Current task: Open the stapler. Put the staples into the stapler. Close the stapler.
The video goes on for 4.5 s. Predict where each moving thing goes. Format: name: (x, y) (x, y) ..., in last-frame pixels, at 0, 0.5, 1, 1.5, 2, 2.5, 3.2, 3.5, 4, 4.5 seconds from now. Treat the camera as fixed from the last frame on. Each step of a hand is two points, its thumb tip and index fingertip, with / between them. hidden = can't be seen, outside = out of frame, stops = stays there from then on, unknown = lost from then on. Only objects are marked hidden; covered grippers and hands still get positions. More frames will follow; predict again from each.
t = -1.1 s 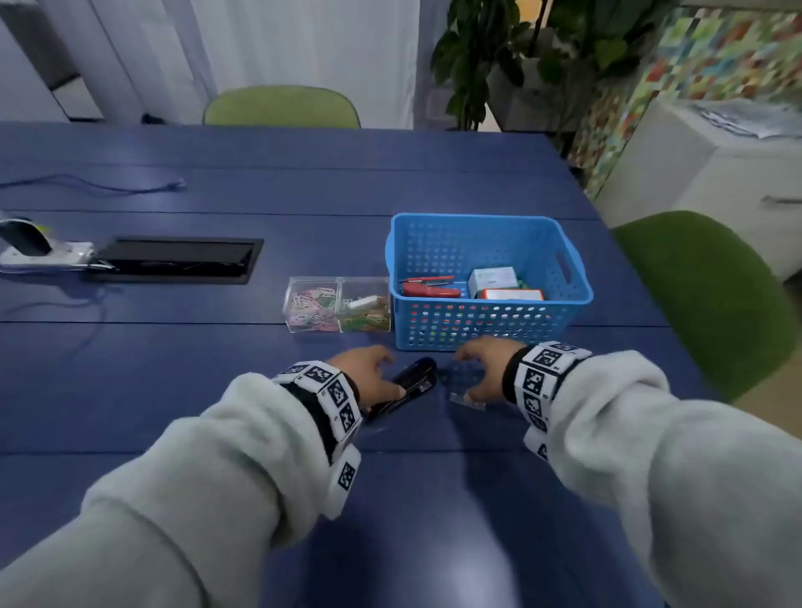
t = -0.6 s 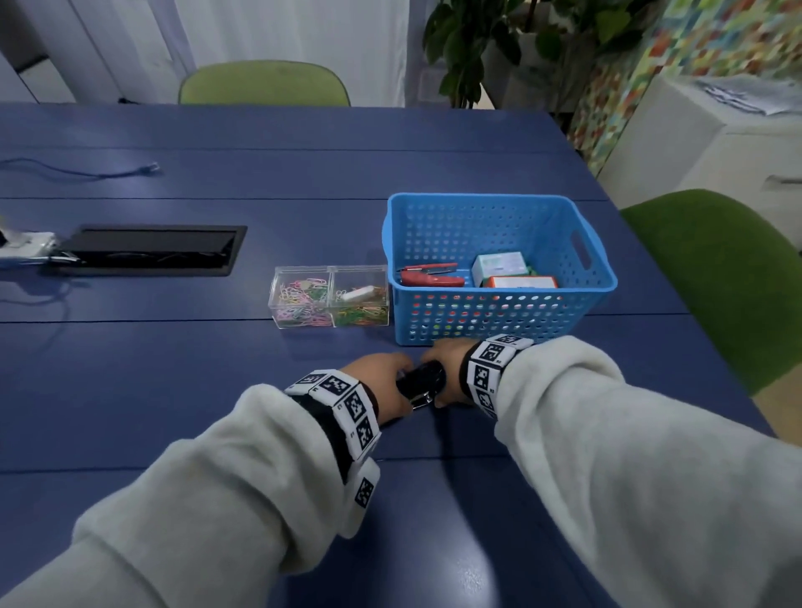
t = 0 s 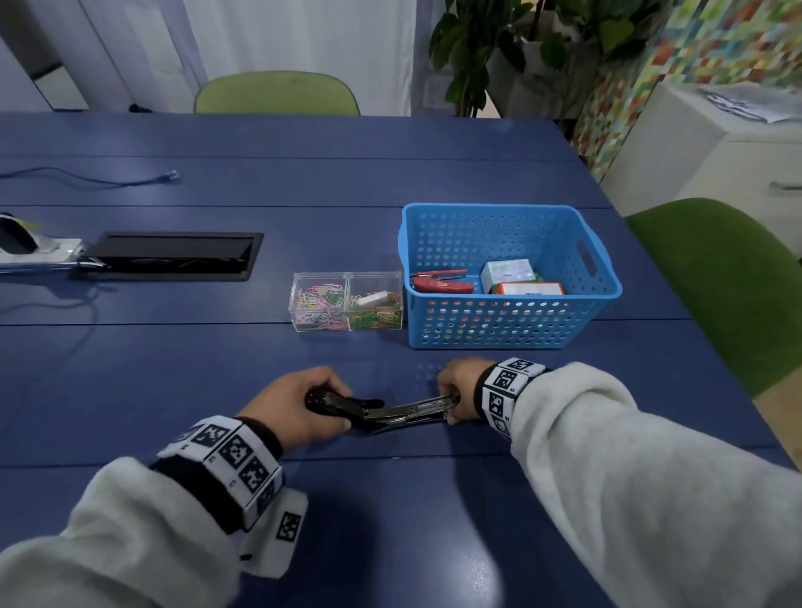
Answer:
black stapler: (382, 411) (386, 415) (391, 414) (390, 414) (385, 412) (384, 412) (383, 413) (388, 413) (409, 398) (447, 383)
silver strip of staples: hidden hidden (483, 401) (458, 375) (428, 403) (425, 402) (422, 406) (436, 398) (436, 398) hidden
left hand: (347, 425)/(349, 405) (326, 435)/(329, 414) (336, 431)/(359, 396) (337, 428)/(361, 395) (338, 428)/(363, 396) (339, 427)/(363, 395) (340, 429)/(363, 396) (331, 438)/(334, 408) (374, 401)/(376, 374) (442, 403)/(441, 368)
right hand: (447, 422)/(448, 401) (445, 420)/(446, 399) (493, 423)/(492, 389) (467, 386)/(466, 381) (439, 403)/(445, 411) (441, 401)/(454, 416) (435, 410)/(438, 406) (446, 412)/(448, 402) (452, 403)/(457, 393) (447, 399)/(450, 377)

